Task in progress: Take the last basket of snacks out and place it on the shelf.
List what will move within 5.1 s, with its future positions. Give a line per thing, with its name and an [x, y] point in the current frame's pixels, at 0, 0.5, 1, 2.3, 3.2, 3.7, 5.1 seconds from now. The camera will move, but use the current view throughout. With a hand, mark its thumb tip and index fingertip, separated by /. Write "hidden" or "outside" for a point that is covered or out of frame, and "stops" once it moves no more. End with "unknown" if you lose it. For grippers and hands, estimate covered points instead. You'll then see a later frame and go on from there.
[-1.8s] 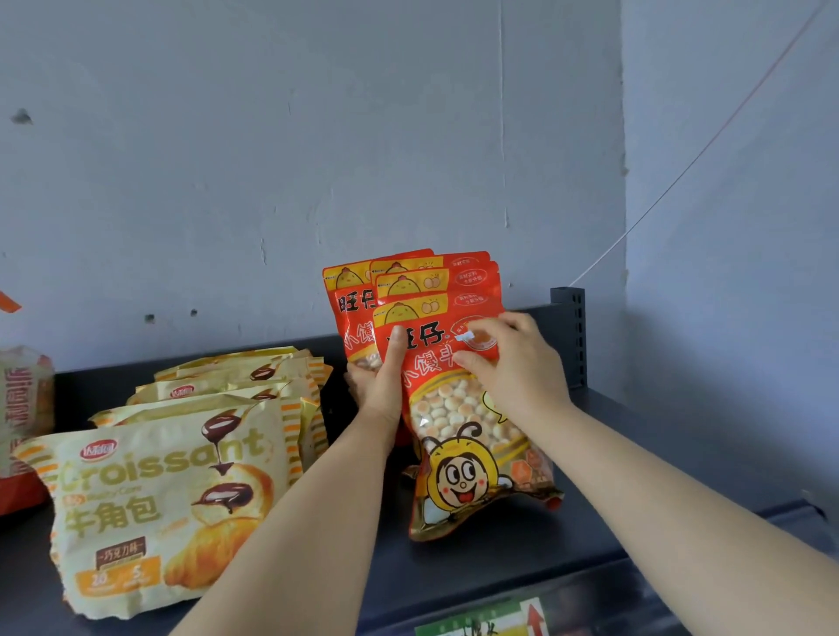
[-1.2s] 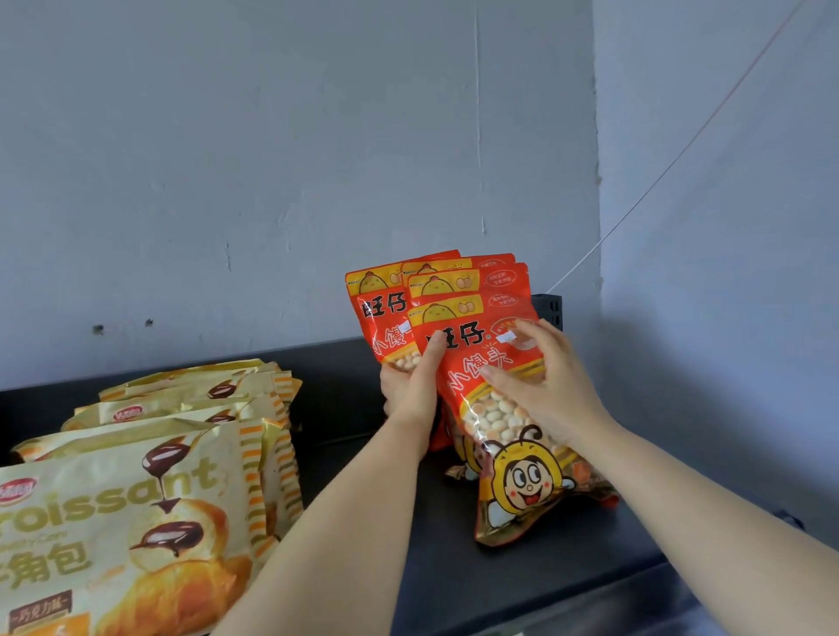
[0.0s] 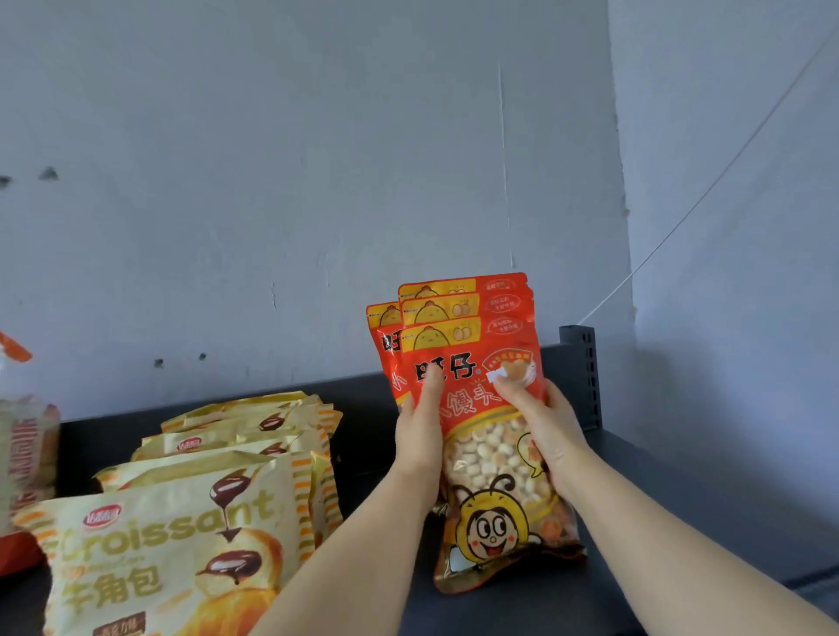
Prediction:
bunch of red mini bun snack bags: [482, 422] [510, 434] [509, 428] [501, 406] [499, 408] [499, 408] [389, 381]
left hand: [447, 363]/[446, 379] [467, 370]/[468, 391] [535, 393]/[472, 378] [566, 533]/[455, 419] [552, 487]/[463, 440] [556, 478]/[463, 454] outside
right hand: [490, 378]/[500, 375] [518, 390]/[521, 386] [529, 370]/[538, 368] [513, 431]/[522, 397] [532, 360]/[529, 381] [551, 356]/[587, 367] outside

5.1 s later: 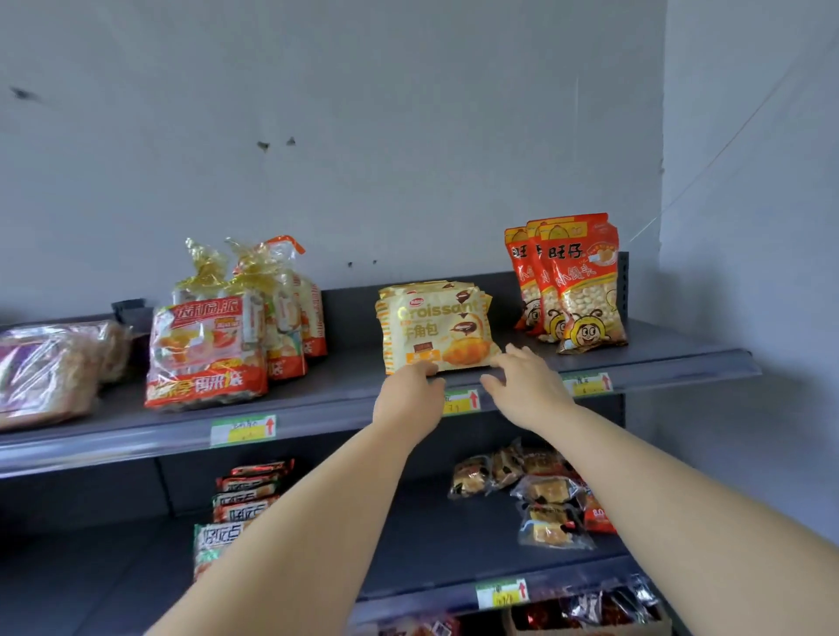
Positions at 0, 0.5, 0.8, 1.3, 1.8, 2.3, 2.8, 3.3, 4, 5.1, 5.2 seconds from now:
red pie bag with gold top: [207, 344] [207, 344] [207, 344] [199, 343] [212, 343] [225, 343] [271, 340] [274, 338] [242, 342] stops
left hand: [436, 372]/[435, 358] [281, 399]/[261, 381] [196, 395]/[180, 390] [190, 369]/[152, 364] [203, 359]/[172, 366] [200, 357]/[193, 355] [246, 356]/[243, 352] [255, 341]/[245, 336] [223, 346]/[214, 344] [195, 350]/[175, 337] [191, 352]/[179, 339]
right hand: [483, 369]/[489, 353] [334, 385]/[337, 369] [258, 382]/[268, 368] [248, 359]/[269, 345] [267, 330]/[291, 324] [269, 334]/[290, 335] [309, 314]/[295, 321] [320, 286]/[286, 310] [283, 292]/[272, 309] [249, 345]/[264, 306] [251, 347]/[262, 308]

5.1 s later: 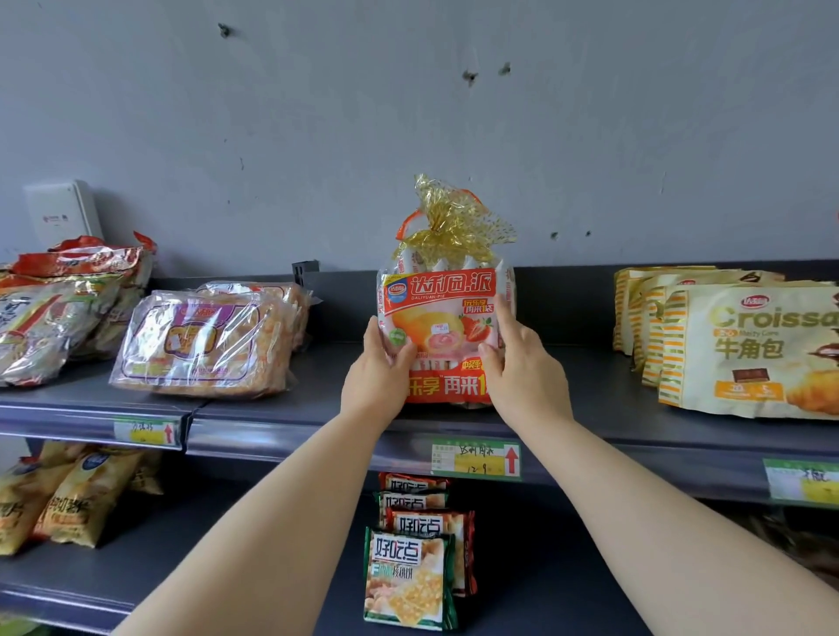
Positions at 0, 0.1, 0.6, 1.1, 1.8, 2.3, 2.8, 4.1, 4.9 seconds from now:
clear sachima pack with purple label: [203, 341] [203, 341] [203, 341] [203, 341] [203, 341] [203, 341] [203, 341] [156, 343] [187, 339]
left hand: [412, 335]/[383, 314] [407, 337]/[388, 317] [403, 335]/[357, 314] [397, 384]/[387, 337] [126, 506]/[98, 439] outside outside [102, 325]/[110, 331] [132, 337]/[147, 329]
right hand: [482, 338]/[507, 285] [484, 341]/[503, 289] [481, 339]/[503, 289] [449, 384]/[470, 330] [230, 489]/[276, 413] outside/[72, 381] [65, 400]/[121, 373] [172, 345]/[246, 302] [206, 344]/[239, 329]

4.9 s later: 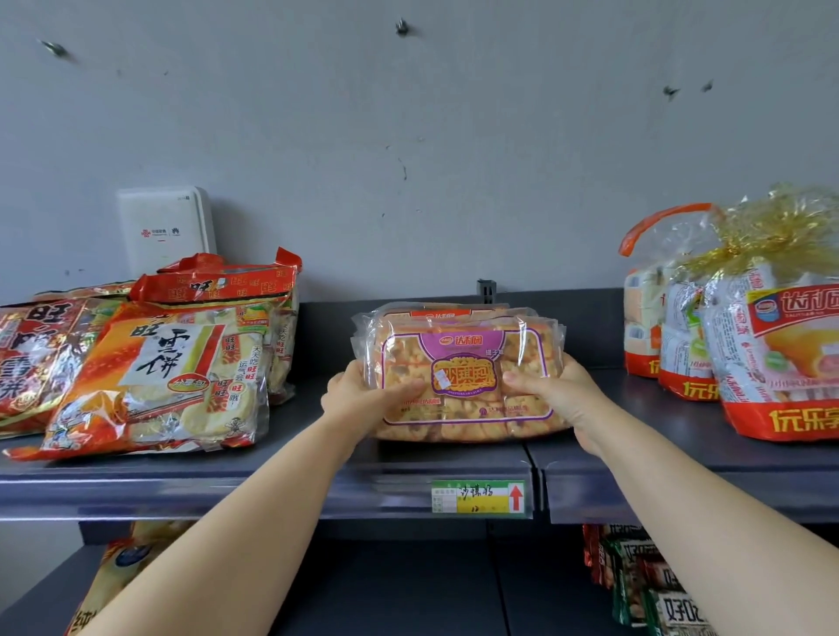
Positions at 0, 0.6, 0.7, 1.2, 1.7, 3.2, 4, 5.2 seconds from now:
clear sachima pack with purple label: [464, 375] [462, 372] [461, 374] [467, 372] [478, 380] [483, 370] [473, 371] [496, 371]
left hand: [433, 376]/[389, 365] [372, 313]/[363, 342] [372, 301]/[362, 325] [394, 286]/[399, 281] [440, 301]/[438, 303] [453, 359]/[421, 361] [418, 343]/[406, 372] [87, 430]/[81, 402]
right hand: [499, 380]/[515, 360] [498, 376]/[563, 313] [477, 368]/[501, 293] [411, 379]/[422, 311] [417, 382]/[435, 314] [515, 322]/[547, 330] [544, 324]/[552, 324] [173, 422]/[213, 377]

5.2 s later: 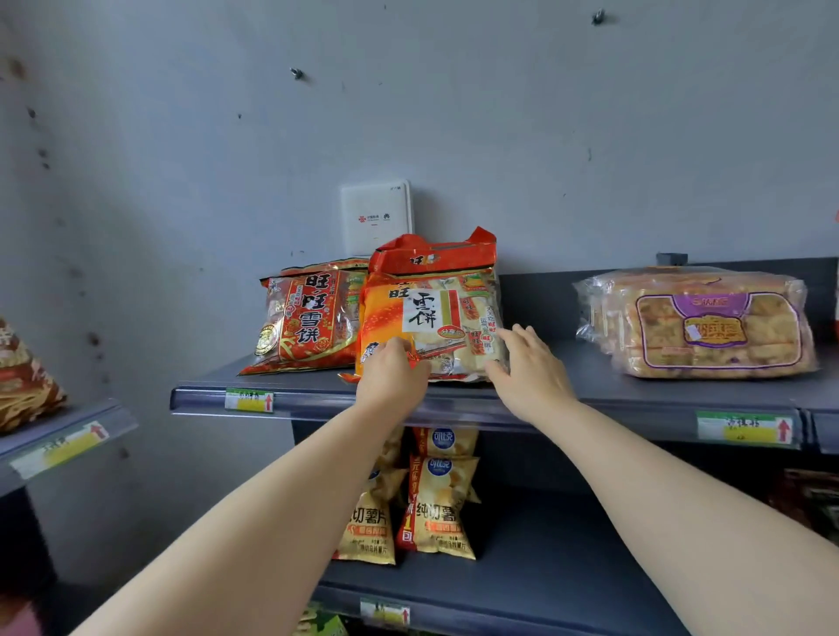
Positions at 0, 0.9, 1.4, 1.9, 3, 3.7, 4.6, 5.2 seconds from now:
large orange rice cracker bag: [430, 321] [431, 326] [440, 295] [439, 285] [448, 292] [448, 292] [448, 292] [439, 292]
left hand: [425, 356]/[404, 339] [385, 332]/[354, 337] [399, 347]/[377, 319] [404, 338]/[384, 313] [293, 328]/[247, 312] [297, 351]/[279, 321] [285, 337]/[258, 315] [421, 338]/[378, 290]
right hand: [487, 353]/[499, 324] [467, 342]/[493, 331] [467, 345]/[498, 307] [464, 343]/[500, 303] [342, 333]/[354, 299] [324, 355]/[370, 303] [334, 332]/[368, 319] [461, 301]/[504, 280]

